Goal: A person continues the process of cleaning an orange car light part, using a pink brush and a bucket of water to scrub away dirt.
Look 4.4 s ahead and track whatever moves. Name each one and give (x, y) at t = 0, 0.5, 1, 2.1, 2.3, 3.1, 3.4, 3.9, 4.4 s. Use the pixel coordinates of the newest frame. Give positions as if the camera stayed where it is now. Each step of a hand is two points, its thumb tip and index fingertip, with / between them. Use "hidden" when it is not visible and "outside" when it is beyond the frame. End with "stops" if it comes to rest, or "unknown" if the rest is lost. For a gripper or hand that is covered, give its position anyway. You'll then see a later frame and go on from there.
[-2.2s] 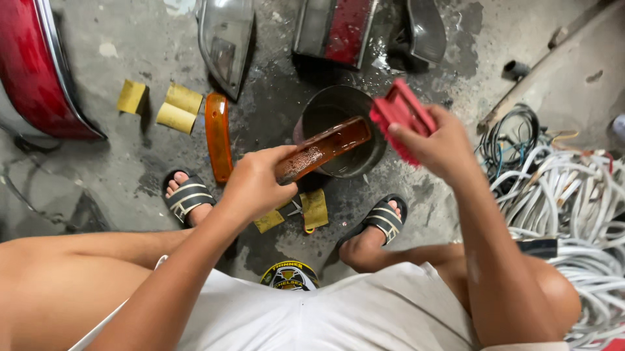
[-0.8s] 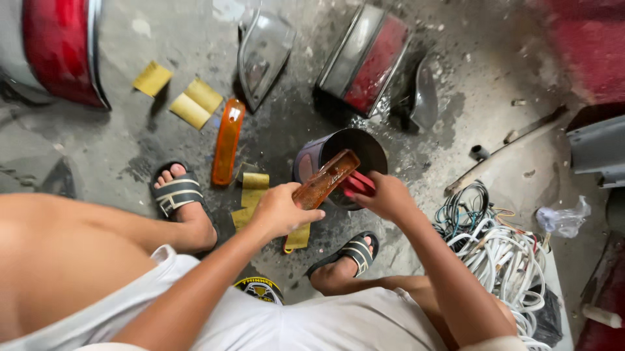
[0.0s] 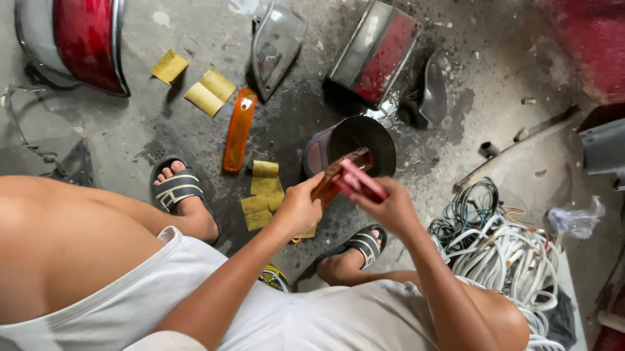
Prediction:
orange car light lens: (337, 176) (336, 175) (341, 169) (343, 162) (339, 166) (340, 163) (339, 166) (342, 166) (344, 162)
pink scrub brush: (359, 182) (358, 175) (363, 169) (353, 185) (357, 175) (353, 181) (361, 173) (362, 172) (396, 157)
left hand: (320, 199)/(324, 172) (322, 196)/(322, 171) (324, 187)/(324, 166) (324, 188)/(322, 171) (322, 188)/(321, 172) (322, 189)/(319, 170) (324, 188)/(321, 169) (324, 188)/(322, 170) (321, 182)/(321, 164)
right hand: (347, 206)/(361, 189) (341, 196)/(355, 187) (349, 189)/(362, 183) (345, 210)/(353, 191) (346, 196)/(361, 182) (345, 206)/(356, 192) (353, 193)/(365, 181) (354, 190)/(365, 180) (382, 166)/(395, 156)

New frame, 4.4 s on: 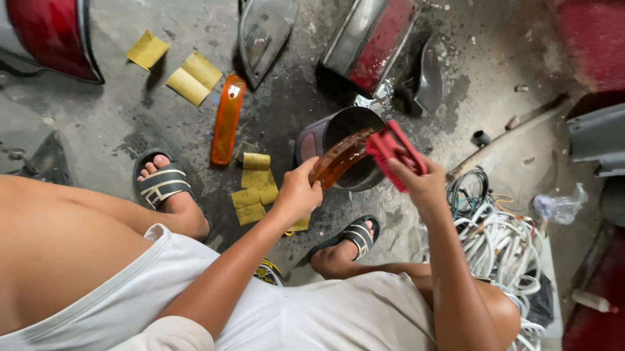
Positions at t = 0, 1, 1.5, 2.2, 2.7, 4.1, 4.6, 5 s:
orange car light lens: (342, 157) (347, 149) (342, 145) (322, 142) (327, 145) (472, 88) (463, 104) (464, 85)
pink scrub brush: (395, 153) (354, 175) (390, 169) (396, 169) (400, 169) (424, 166) (413, 169) (438, 143)
left hand: (317, 178)/(317, 158) (316, 165)/(324, 161) (330, 182)/(328, 151) (334, 155)/(323, 131) (353, 151)/(344, 153) (473, 81)/(466, 92) (467, 89)/(461, 104) (457, 101)/(447, 111)
right hand: (382, 163)/(395, 152) (350, 204)/(359, 185) (382, 165)/(394, 163) (328, 170)/(331, 165) (397, 192)/(403, 153) (408, 182)/(423, 144) (397, 194)/(417, 153) (422, 160)/(448, 127)

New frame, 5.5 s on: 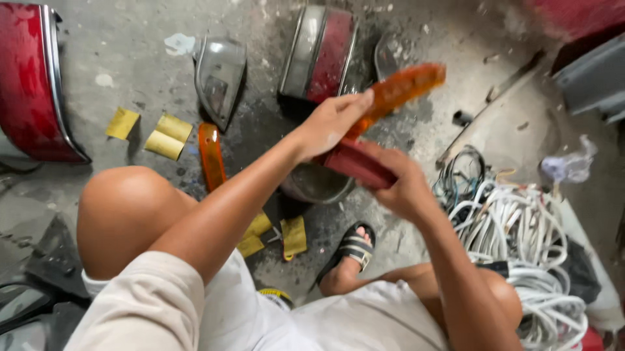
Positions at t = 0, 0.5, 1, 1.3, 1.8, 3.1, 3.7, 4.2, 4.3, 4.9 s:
orange car light lens: (382, 103) (384, 110) (382, 92) (383, 98) (383, 100) (389, 102) (384, 111) (382, 114) (377, 106) (377, 127)
pink scrub brush: (358, 164) (360, 168) (379, 148) (364, 160) (355, 168) (382, 154) (358, 168) (357, 166) (362, 158) (368, 163)
left hand: (374, 98)/(380, 105) (371, 110)/(384, 101) (366, 100)/(378, 97) (368, 97)/(381, 94) (357, 99)/(363, 120) (366, 103)/(382, 118) (366, 102)/(371, 129) (363, 104)/(370, 128) (356, 97)/(366, 123) (364, 129)/(374, 113)
right hand: (355, 185)/(362, 149) (358, 181)/(365, 152) (372, 158)/(388, 135) (364, 170)/(372, 145) (353, 179)/(358, 153) (374, 162)/(388, 138) (350, 176)/(362, 153) (351, 177)/(360, 151) (359, 169)/(369, 144) (367, 160)/(376, 150)

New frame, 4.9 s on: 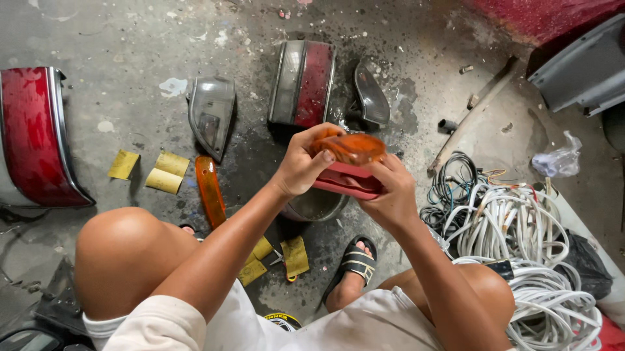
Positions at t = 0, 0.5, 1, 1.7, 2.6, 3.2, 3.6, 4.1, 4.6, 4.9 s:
orange car light lens: (350, 147) (340, 140) (344, 141) (340, 158) (337, 144) (337, 160) (347, 156) (346, 153) (344, 154) (340, 156)
left hand: (337, 150)/(346, 135) (321, 138)/(343, 139) (318, 137)/(345, 130) (318, 152)/(344, 139) (314, 144)/(350, 133) (308, 158)/(339, 137) (320, 149)/(347, 136) (316, 147)/(346, 134) (305, 149)/(349, 137) (309, 155)/(344, 138)
right hand: (346, 177)/(353, 168) (351, 179)/(358, 161) (344, 181)/(354, 164) (346, 182)/(360, 168) (344, 180)/(358, 165) (339, 182)/(349, 170) (347, 181)/(362, 177) (344, 179)/(359, 176) (344, 180)/(355, 169) (343, 176)/(356, 168)

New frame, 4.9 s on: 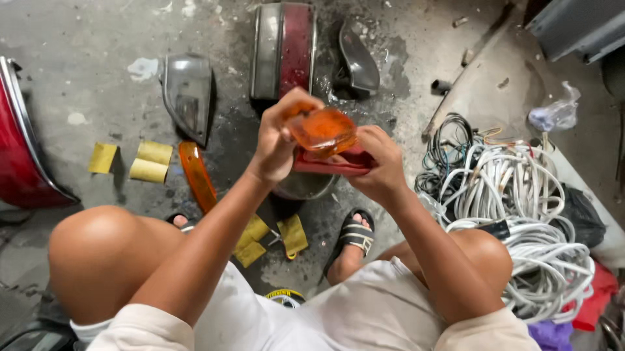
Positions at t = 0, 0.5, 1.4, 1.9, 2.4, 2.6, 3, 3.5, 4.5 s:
orange car light lens: (321, 131) (308, 129) (331, 126) (319, 115) (332, 120) (342, 121) (325, 135) (307, 147) (297, 137)
pink scrub brush: (335, 162) (329, 161) (338, 163) (331, 156) (332, 160) (351, 157) (343, 163) (322, 181) (325, 171)
left hand: (284, 133)/(326, 110) (271, 131)/(315, 110) (290, 127)/(334, 107) (284, 107)/(326, 100) (286, 107)/(328, 105) (289, 109)/(314, 127) (306, 115)/(328, 114) (318, 173)/(318, 133) (297, 161)/(317, 123)
right hand: (330, 152)/(342, 142) (324, 155)/(336, 142) (333, 158)/(345, 142) (328, 158)/(339, 140) (325, 160)/(336, 142) (341, 157)/(356, 137) (338, 165)/(348, 147) (319, 179)/(327, 161) (320, 171)/(332, 154)

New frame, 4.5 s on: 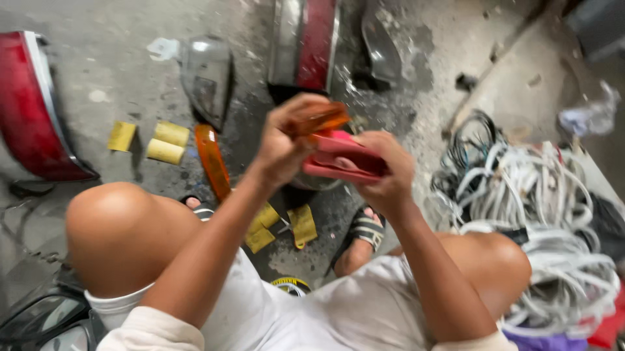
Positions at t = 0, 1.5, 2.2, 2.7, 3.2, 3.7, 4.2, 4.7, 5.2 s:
orange car light lens: (317, 120) (328, 109) (278, 74) (276, 78) (283, 90) (268, 95) (312, 128) (264, 165) (265, 159)
pink scrub brush: (344, 159) (351, 156) (397, 135) (397, 126) (382, 129) (366, 134) (391, 104) (325, 150) (320, 151)
left hand: (316, 144)/(339, 107) (331, 139)/(350, 88) (253, 59)/(299, 65) (243, 60)/(295, 54) (244, 62)/(315, 85) (197, 78)/(284, 70) (284, 87)/(321, 110) (261, 157)/(268, 147) (274, 154)/(272, 152)
right hand: (339, 158)/(352, 141) (346, 157)/(360, 140) (406, 142)/(410, 113) (394, 144)/(384, 127) (380, 149)/(370, 131) (358, 163)/(358, 132) (367, 129)/(392, 110) (321, 168)/(343, 156) (315, 163)/(332, 154)

